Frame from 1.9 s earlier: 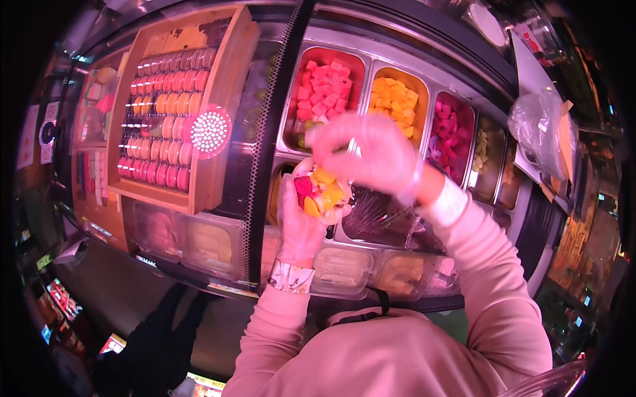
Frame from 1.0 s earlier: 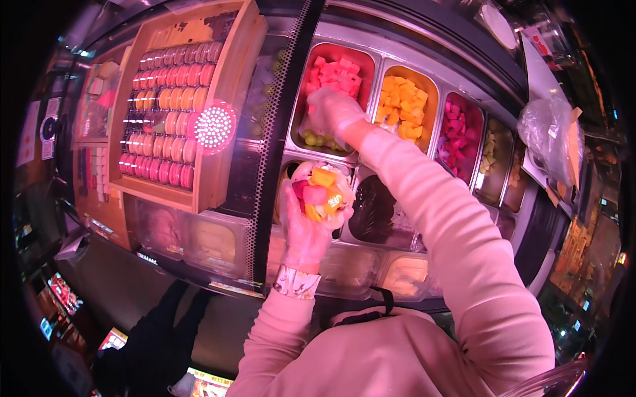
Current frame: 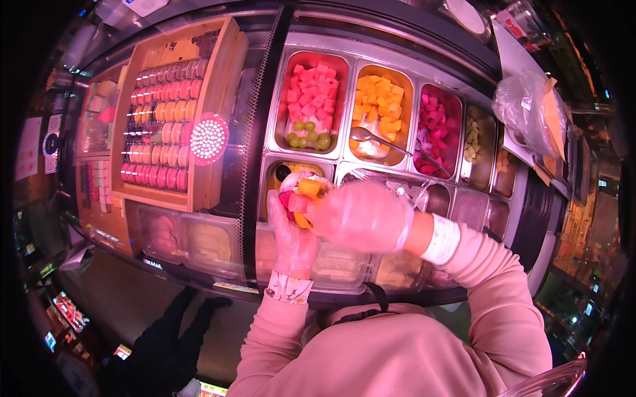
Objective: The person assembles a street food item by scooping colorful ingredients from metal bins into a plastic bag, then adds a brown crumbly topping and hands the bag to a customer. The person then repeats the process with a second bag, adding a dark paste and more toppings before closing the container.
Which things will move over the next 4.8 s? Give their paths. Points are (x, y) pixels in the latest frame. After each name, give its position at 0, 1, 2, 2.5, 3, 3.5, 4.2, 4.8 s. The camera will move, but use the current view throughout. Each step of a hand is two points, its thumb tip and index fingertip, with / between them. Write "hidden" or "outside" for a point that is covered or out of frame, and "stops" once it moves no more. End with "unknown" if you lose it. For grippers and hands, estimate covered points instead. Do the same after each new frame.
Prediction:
white mochi wrapper filled with fruit: (302, 198) (323, 206) (377, 285) (413, 301) (408, 298) (430, 314) (440, 311) (406, 296)
left hand: (264, 193)/(299, 174) (275, 195)/(319, 175) (330, 283)/(366, 250) (372, 296)/(405, 270) (382, 299)/(412, 279) (407, 298)/(433, 285) (409, 333)/(443, 294) (401, 318)/(394, 278)
right hand: (329, 219)/(324, 214) (354, 210)/(347, 199) (424, 249)/(411, 261) (465, 255)/(457, 268) (450, 267)/(450, 253) (463, 295)/(461, 288) (406, 339)/(412, 331) (421, 370)/(424, 371)

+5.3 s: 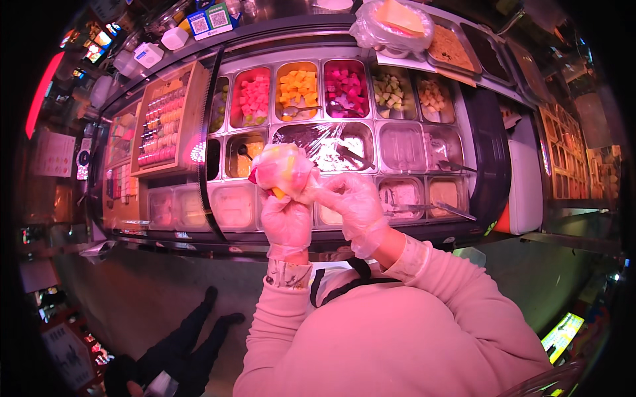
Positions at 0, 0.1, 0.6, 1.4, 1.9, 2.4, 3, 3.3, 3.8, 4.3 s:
white mochi wrapper filled with fruit: (283, 171) (277, 169) (270, 178) (299, 182) (317, 197) (321, 192) (333, 175) (334, 171) (326, 157) (344, 175)
left hand: (287, 195)/(269, 158) (282, 195)/(266, 156) (271, 208)/(259, 161) (295, 209)/(283, 157) (284, 218)/(308, 169) (271, 169)/(316, 164) (312, 152)/(332, 151) (314, 150)/(332, 149) (295, 153)/(319, 138) (351, 188)/(349, 139)
right hand: (313, 192)/(321, 192) (320, 188)/(327, 187) (343, 166)/(329, 166) (307, 177)/(303, 158) (297, 170)/(298, 172) (308, 166)/(308, 164) (308, 119)/(313, 124) (299, 138)/(303, 140) (336, 219)/(309, 190) (355, 143)/(334, 138)

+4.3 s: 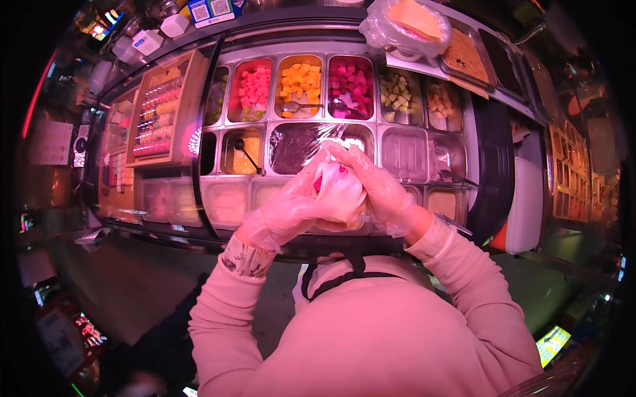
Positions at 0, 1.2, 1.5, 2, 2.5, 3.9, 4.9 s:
white mochi wrapper filled with fruit: (338, 191) (345, 226) (336, 215) (354, 197) (366, 162) (349, 207) (365, 174)
left hand: (343, 210)/(347, 152) (334, 214)/(347, 192) (327, 206)/(330, 179) (357, 209)/(347, 165) (305, 132)/(301, 83) (356, 199)/(352, 182) (346, 149)/(366, 148)
right hand: (352, 156)/(331, 147) (353, 204)/(340, 201) (364, 228)/(343, 217) (376, 180)/(362, 150) (416, 131)/(358, 122) (355, 184)/(354, 182) (397, 171)/(383, 172)

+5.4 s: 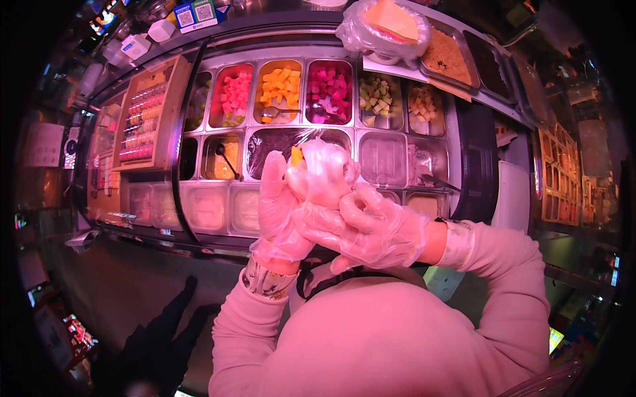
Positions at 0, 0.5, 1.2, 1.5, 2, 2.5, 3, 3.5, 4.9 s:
white mochi wrapper filled with fruit: (322, 173) (334, 181) (323, 220) (338, 241) (354, 253) (354, 241) (346, 229) (339, 225) (344, 203)
left hand: (270, 154)/(325, 145) (266, 145)/(333, 143) (290, 223)/(311, 187) (342, 243)/(329, 208) (358, 257)/(344, 225) (361, 240)/(347, 216) (354, 219)/(337, 200) (286, 198)/(327, 183) (317, 176)/(346, 174)
right hand: (344, 264)/(315, 228) (375, 148)/(332, 139) (362, 192)/(349, 181) (351, 227)/(341, 218) (371, 224)/(360, 214) (370, 220)/(362, 213) (362, 211)/(349, 198) (368, 197)/(354, 185) (367, 180)/(361, 175)

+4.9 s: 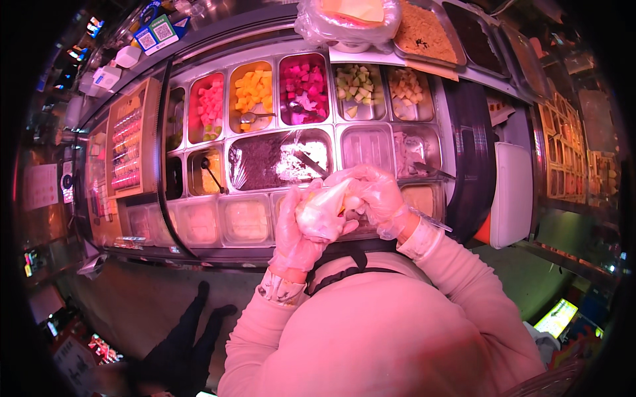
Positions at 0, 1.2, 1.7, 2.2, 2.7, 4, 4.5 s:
white mochi wrapper filled with fruit: (324, 211) (325, 211) (325, 208) (332, 214) (340, 215) (361, 208) (359, 207)
left hand: (291, 188)/(323, 180) (295, 183)/(333, 176) (298, 179)/(325, 171) (316, 184)/(338, 178) (331, 180)/(359, 182) (291, 174)/(332, 163) (341, 175)/(353, 180)
right hand: (346, 184)/(339, 179) (356, 194)/(354, 185) (359, 195)/(357, 183) (354, 193)/(353, 190) (352, 191)/(350, 188) (386, 165)/(366, 173) (374, 192)/(368, 188)

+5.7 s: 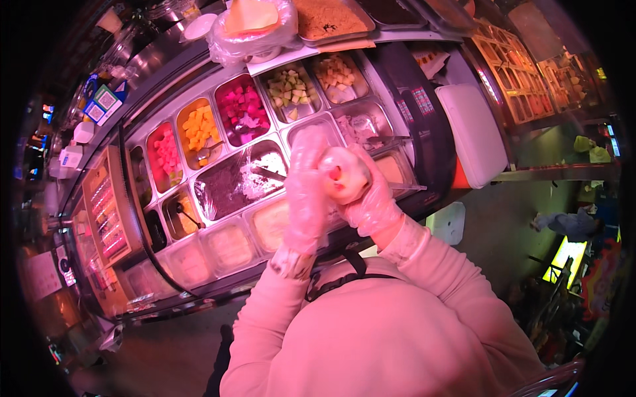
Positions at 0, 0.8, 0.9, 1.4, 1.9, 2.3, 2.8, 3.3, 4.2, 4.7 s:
white mochi wrapper filled with fruit: (343, 176) (346, 162) (336, 167) (351, 189) (401, 165) (413, 143) (405, 124) (408, 121) (404, 100) (401, 100)
left hand: (314, 164)/(311, 137) (275, 156)/(288, 121) (275, 166)/(300, 137) (339, 186)/(347, 161) (400, 151)/(397, 142) (409, 129)/(411, 125) (398, 115)/(402, 114) (401, 107)/(406, 108) (356, 92)/(403, 81) (362, 90)/(399, 75)
right hand: (363, 148)/(329, 149) (375, 139)/(345, 132) (372, 150)/(345, 137) (353, 174)/(345, 166) (392, 145)/(387, 138) (404, 123)/(397, 119) (403, 98)/(400, 94) (405, 92)/(401, 89) (430, 128)/(416, 120) (462, 135)/(432, 103)

